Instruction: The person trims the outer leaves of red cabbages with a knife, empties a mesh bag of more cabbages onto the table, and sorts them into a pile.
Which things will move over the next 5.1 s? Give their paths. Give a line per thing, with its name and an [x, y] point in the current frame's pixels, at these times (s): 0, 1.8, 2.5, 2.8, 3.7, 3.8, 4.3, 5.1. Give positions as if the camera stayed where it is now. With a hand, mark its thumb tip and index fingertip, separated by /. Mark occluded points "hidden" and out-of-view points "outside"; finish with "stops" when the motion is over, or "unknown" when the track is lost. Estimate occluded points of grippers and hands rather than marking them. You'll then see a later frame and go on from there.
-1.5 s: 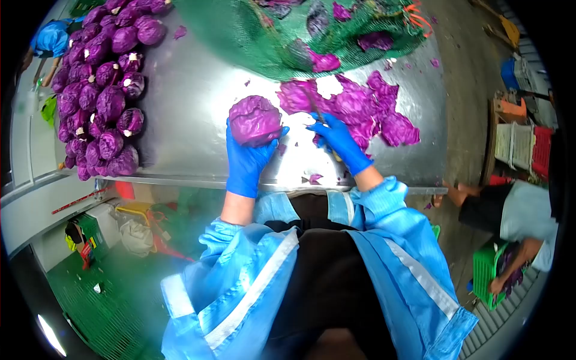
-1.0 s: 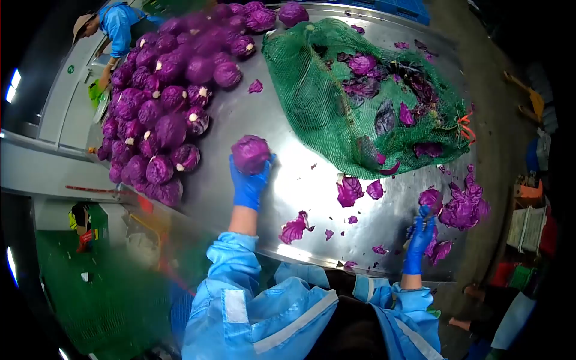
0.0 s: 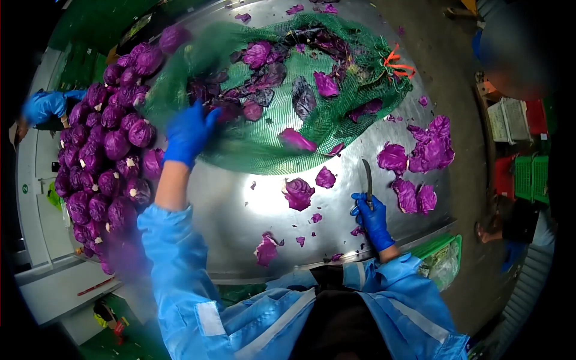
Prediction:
red cabbage: hidden [329, 203] [367, 211] [366, 212] [365, 200] [365, 203] [352, 214] [341, 225]
curved knife: [369, 186] hidden [401, 195] [396, 215] [375, 204] [375, 200] [373, 206] [341, 206]
green mesh bag: [275, 97] [272, 125] [275, 135] stops
left hand: [218, 113]/[204, 106] [247, 212]/[242, 197] [364, 229]/[362, 193] [369, 225]/[362, 185] [378, 204]/[350, 171] [376, 207]/[347, 174] [358, 221]/[335, 194] [351, 238]/[317, 215]
right hand: [359, 200]/[355, 197] [337, 207]/[342, 176] [386, 210]/[394, 190] [390, 231]/[391, 220] [372, 215]/[374, 210] [370, 211]/[373, 204] [370, 219]/[374, 197] [344, 220]/[343, 199]

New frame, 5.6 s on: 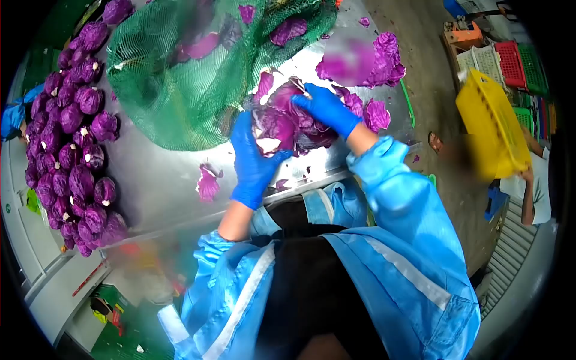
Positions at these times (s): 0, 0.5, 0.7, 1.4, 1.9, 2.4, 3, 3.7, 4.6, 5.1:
red cabbage: [273, 129] [273, 128] [279, 116] [281, 125] [295, 114] [290, 124] [289, 126] [293, 128] [280, 121] [286, 155]
curved knife: [301, 88] [276, 101] [282, 95] [322, 92] [308, 98] [320, 100] [303, 103] [290, 96] [302, 98] [285, 128]
left hand: [285, 149]/[247, 114] [274, 142]/[238, 108] [300, 129]/[253, 97] [293, 145]/[255, 104] [312, 129]/[276, 88] [301, 139]/[266, 103] [299, 141]/[267, 100] [300, 153]/[266, 106] [284, 123]/[246, 103] [295, 173]/[273, 136]
right hand: [294, 99]/[304, 92] [277, 117]/[279, 95] [290, 114]/[299, 96] [311, 102]/[324, 99] [306, 109]/[312, 90] [312, 105]/[322, 99] [302, 116]/[307, 104] [290, 101]/[292, 94] [311, 112]/[318, 106] [280, 133]/[286, 107]

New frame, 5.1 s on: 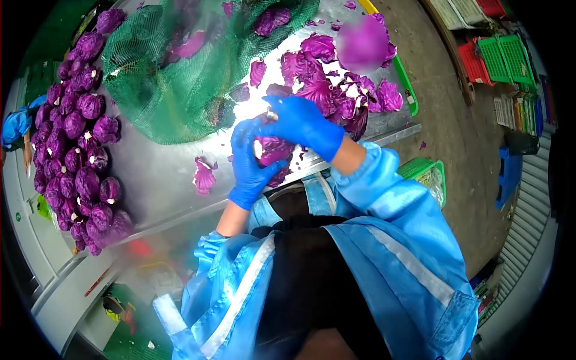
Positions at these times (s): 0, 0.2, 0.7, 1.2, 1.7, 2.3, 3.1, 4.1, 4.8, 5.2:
red cabbage: [272, 141] [261, 145] [233, 134] [227, 141] [223, 145] [196, 151] [88, 111] [95, 72] hidden hidden
red cabbage: hidden hidden hidden hidden hidden hidden hidden hidden [278, 93] [248, 61]
curved knife: [269, 115] [283, 88] [271, 102] [270, 102] [314, 46] [240, 105] [297, 80] [302, 71] [303, 69] [307, 68]
green mesh bag: [193, 65] [193, 65] [193, 65] [193, 65] [193, 65] [193, 65] [193, 65] [208, 47] [169, 76] [192, 65]
dark leafy red cabbage: hidden hidden hidden hidden hidden hidden hidden hidden [221, 37] [203, 26]
bunch of loose purple cabbage leaves: [349, 74] [349, 74] [349, 74] [349, 74] [339, 83] [365, 73] stops
left hand: [282, 159]/[256, 123] [268, 167]/[238, 130] [224, 139]/[214, 116] [191, 143]/[213, 125] [225, 146]/[225, 122] [161, 166]/[179, 135] [81, 129]/[91, 109] [116, 39]/[112, 40] [63, 131]/[64, 127] [213, 67]/[205, 44]
right hand: [264, 120]/[269, 94] [283, 105]/[290, 94] [281, 114]/[280, 103] [274, 120]/[262, 104] [319, 63]/[317, 57] [235, 125]/[227, 116] [288, 87]/[286, 88] [289, 87]/[285, 88] [296, 86]/[296, 83] [300, 86]/[298, 81]

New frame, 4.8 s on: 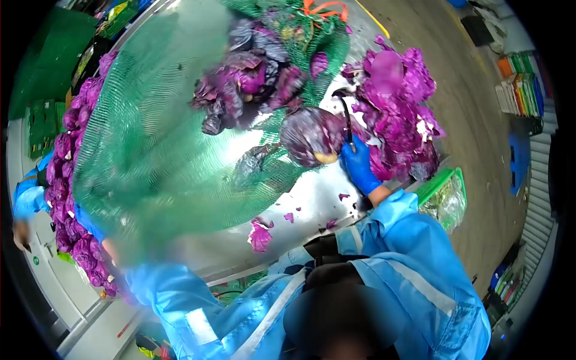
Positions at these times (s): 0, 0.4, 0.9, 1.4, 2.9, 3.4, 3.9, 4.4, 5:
red cabbage: [312, 137] [311, 132] [352, 149] [364, 169] [343, 153] [348, 167] [349, 176] [344, 177] [349, 174]
curved knife: [347, 121] [350, 120] [386, 118] [386, 143] [358, 154] [348, 153] [392, 134] [367, 137] [355, 153]
green mesh bag: [193, 126] [240, 131] [240, 131] [247, 128] [227, 129] stops
left hand: [86, 197]/[86, 191] [276, 142]/[263, 115] [338, 167]/[328, 142] [288, 169]/[276, 156] [354, 147]/[321, 124] [358, 168]/[328, 138] [359, 190]/[328, 159] [353, 193]/[322, 160] [364, 184]/[326, 155]
right hand: [343, 141]/[341, 136] [346, 140]/[343, 134] [379, 132]/[377, 122] [375, 158]/[373, 144] [356, 160]/[358, 156] [353, 171]/[349, 166] [380, 147]/[379, 139] [366, 149]/[366, 140] [355, 164]/[356, 146]

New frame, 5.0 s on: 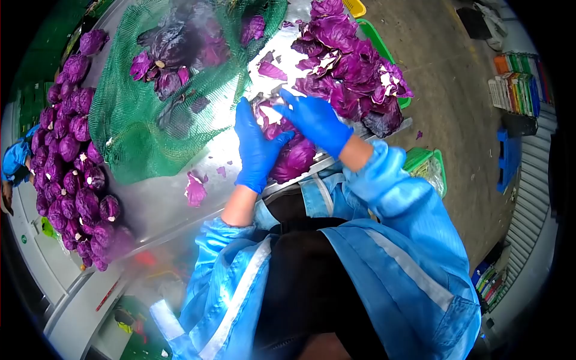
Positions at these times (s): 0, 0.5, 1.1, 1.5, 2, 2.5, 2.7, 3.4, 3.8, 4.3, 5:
red cabbage: [273, 121] [273, 131] [269, 115] [273, 128] [261, 122] [270, 133] [271, 134] [270, 125] [272, 122] [269, 136] [263, 117]
curved knife: [281, 100] [297, 98] [265, 106] [295, 78] [260, 96] [274, 108] [287, 102] [276, 98] [267, 106] [288, 80] [264, 108]
left hand: [291, 134]/[245, 101] [265, 145]/[247, 97] [291, 125]/[246, 92] [287, 149]/[246, 104] [276, 133]/[236, 110] [285, 151]/[248, 111] [288, 153]/[260, 109] [286, 137]/[239, 105] [290, 132]/[246, 99] [261, 155]/[255, 116] [275, 125]/[237, 102]
right hand: [279, 110]/[285, 94] [288, 112]/[292, 87] [283, 119]/[284, 90] [290, 88]/[305, 85] [262, 105]/[255, 80] [268, 116]/[267, 97] [282, 109]/[288, 105] [282, 117]/[287, 81] [280, 110]/[289, 99] [282, 102]/[287, 75] [282, 121]/[278, 92]

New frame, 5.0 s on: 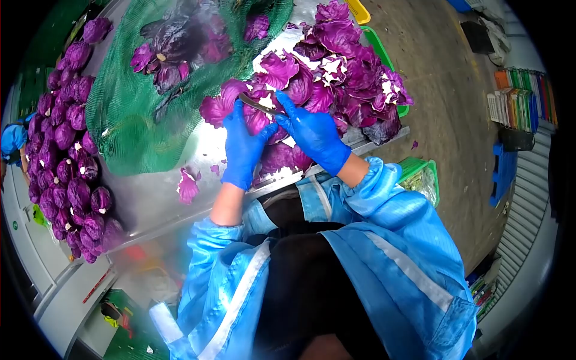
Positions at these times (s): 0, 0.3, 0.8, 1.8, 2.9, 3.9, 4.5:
red cabbage: [261, 117] [266, 123] [263, 120] [263, 121] [265, 152] [205, 184] [175, 166]
curved knife: [263, 108] [284, 73] [286, 110] [278, 110] [267, 121] [284, 91] [176, 120]
bunch of loose purple cabbage leaves: [344, 74] [344, 74] [344, 74] [344, 74] [344, 74] [325, 84] [289, 108]
left hand: [273, 126]/[236, 100] [274, 136]/[240, 109] [266, 131]/[243, 103] [270, 143]/[243, 110] [267, 173]/[251, 137] [178, 193]/[188, 162] [153, 196]/[165, 154]
right hand: [280, 122]/[278, 93] [276, 88]/[285, 80] [273, 118]/[280, 98] [270, 128]/[287, 106] [269, 129]/[267, 116] [276, 103]/[283, 96] [185, 178]/[171, 141]

